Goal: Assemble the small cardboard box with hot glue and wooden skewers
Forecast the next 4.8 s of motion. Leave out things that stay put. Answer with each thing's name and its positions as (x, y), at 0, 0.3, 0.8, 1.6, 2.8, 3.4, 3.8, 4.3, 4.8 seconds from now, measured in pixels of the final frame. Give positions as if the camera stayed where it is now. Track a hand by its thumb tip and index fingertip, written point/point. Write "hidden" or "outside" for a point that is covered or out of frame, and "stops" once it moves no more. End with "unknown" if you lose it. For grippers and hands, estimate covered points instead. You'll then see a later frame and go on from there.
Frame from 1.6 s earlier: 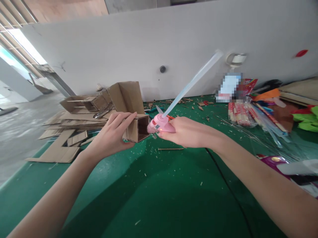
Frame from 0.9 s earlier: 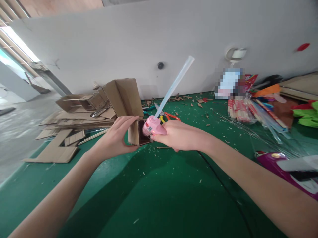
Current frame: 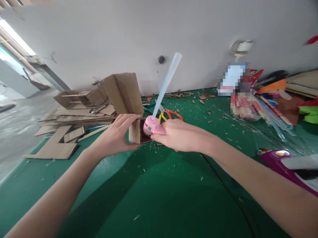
pink hot glue gun: (154, 126) (154, 127) (153, 124) (154, 122) (153, 125) (154, 123) (157, 122) (155, 125) (161, 118)
small open cardboard box: (139, 131) (139, 131) (139, 131) (142, 133) stops
left hand: (142, 142)/(142, 118) (142, 143)/(142, 118) (141, 143)/(142, 116) (143, 145)/(143, 117) (143, 148)/(142, 120) (143, 148)/(142, 120) (143, 148)/(143, 122) (143, 149)/(145, 121) (141, 146)/(142, 120)
right hand: (155, 137)/(167, 142) (154, 138)/(166, 143) (153, 135)/(165, 142) (153, 132)/(165, 139) (152, 134)/(163, 139) (155, 134)/(164, 138) (159, 133)/(167, 136) (156, 134)/(168, 140) (162, 128)/(171, 133)

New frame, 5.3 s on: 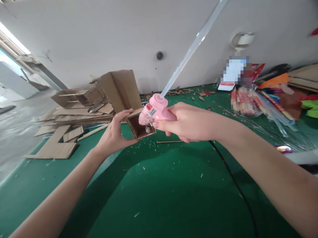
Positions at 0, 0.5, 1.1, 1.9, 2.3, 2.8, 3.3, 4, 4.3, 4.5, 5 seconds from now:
pink hot glue gun: (156, 110) (150, 116) (152, 120) (153, 121) (152, 119) (152, 112) (152, 115) stops
small open cardboard box: (140, 125) (135, 122) (141, 127) (142, 127) (140, 127) (138, 124) (146, 129) stops
left hand: (139, 137)/(131, 113) (142, 134)/(127, 114) (145, 139)/(135, 119) (148, 142)/(137, 123) (148, 141)/(134, 120) (149, 141)/(129, 115) (156, 141)/(139, 121) (157, 142)/(139, 124) (156, 141)/(139, 124) (155, 141)/(137, 122) (156, 141)/(136, 123)
right hand: (154, 123)/(171, 132) (148, 129)/(160, 142) (150, 132)/(159, 141) (151, 131)/(162, 143) (150, 130)/(161, 142) (151, 124)/(163, 137) (152, 125)/(163, 139) (150, 123)/(165, 141) (151, 124)/(163, 140) stops

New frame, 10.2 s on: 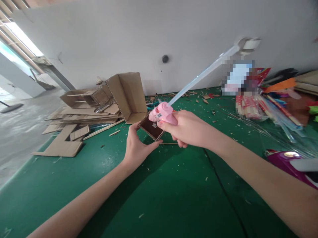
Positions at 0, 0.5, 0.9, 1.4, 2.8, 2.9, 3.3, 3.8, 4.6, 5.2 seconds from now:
pink hot glue gun: (163, 114) (166, 107) (201, 66) (236, 39) (199, 105) (199, 105) (192, 107) stops
small open cardboard box: (152, 128) (153, 126) (150, 123) (150, 123) (144, 140) (144, 140) (145, 141) (145, 142) (148, 148) (148, 150)
short wooden skewer: (172, 143) (172, 143) (172, 143) (172, 143) (172, 143) (172, 143) (172, 143) (169, 122) hidden hidden
left hand: (159, 140)/(142, 124) (159, 140)/(143, 121) (154, 137)/(139, 118) (154, 137)/(140, 119) (136, 148)/(147, 124) (137, 148)/(147, 125) (137, 150)/(146, 126) (138, 152)/(146, 127) (140, 156)/(153, 132) (139, 157)/(154, 133)
right hand: (159, 123)/(167, 135) (164, 117)/(177, 129) (180, 80)/(186, 98) (211, 48)/(206, 76) (194, 108)/(196, 110) (193, 109)/(198, 118) (180, 136)/(188, 135) (180, 133)/(183, 135) (152, 138)/(153, 142) (152, 137)/(154, 142)

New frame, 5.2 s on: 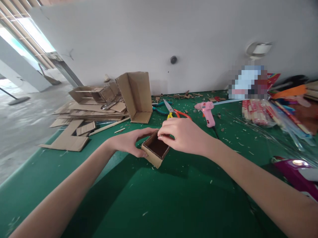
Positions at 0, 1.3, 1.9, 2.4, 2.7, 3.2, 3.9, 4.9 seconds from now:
small open cardboard box: (156, 149) (157, 150) (156, 139) (148, 129) (147, 130) (147, 130) (147, 130) (150, 120)
short wooden skewer: hidden hidden (169, 119) (182, 119) (173, 128) (168, 142) (169, 145) (167, 145)
left hand: (146, 155)/(161, 132) (148, 155)/(162, 132) (152, 152)/(157, 128) (145, 140)/(142, 113) (144, 136)/(140, 108) (142, 121)/(143, 118) (96, 94)/(120, 101) (138, 131)/(143, 106)
right hand: (161, 136)/(162, 141) (159, 135)/(168, 142) (179, 109)/(195, 121) (184, 116)/(198, 123) (177, 120)/(191, 127) (174, 135)/(181, 139) (183, 141)/(183, 146) (177, 142)/(177, 146)

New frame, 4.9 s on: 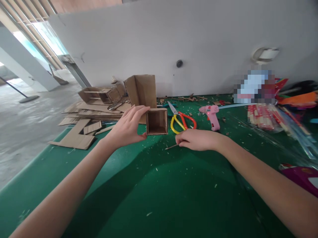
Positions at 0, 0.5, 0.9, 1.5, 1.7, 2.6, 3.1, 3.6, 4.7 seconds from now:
small open cardboard box: (157, 122) (159, 124) (161, 128) (161, 128) (162, 129) stops
short wooden skewer: (172, 147) (173, 146) (174, 149) (173, 149) (174, 152) (167, 130) (167, 130) (169, 134) (167, 129)
left hand: (145, 132)/(150, 108) (151, 136)/(151, 112) (156, 139)/(152, 116) (156, 139)/(150, 117) (157, 140)/(151, 117) (160, 130)/(162, 130) (158, 129)/(160, 130) (164, 134)/(164, 138) (163, 124)/(154, 138)
right hand: (182, 144)/(182, 148) (180, 145)/(181, 146) (180, 146)/(183, 150) (179, 146)/(182, 152) (180, 149)/(183, 157) (174, 128)/(178, 136) (175, 128)/(178, 136) (173, 131)/(177, 140) (173, 129)/(180, 136)

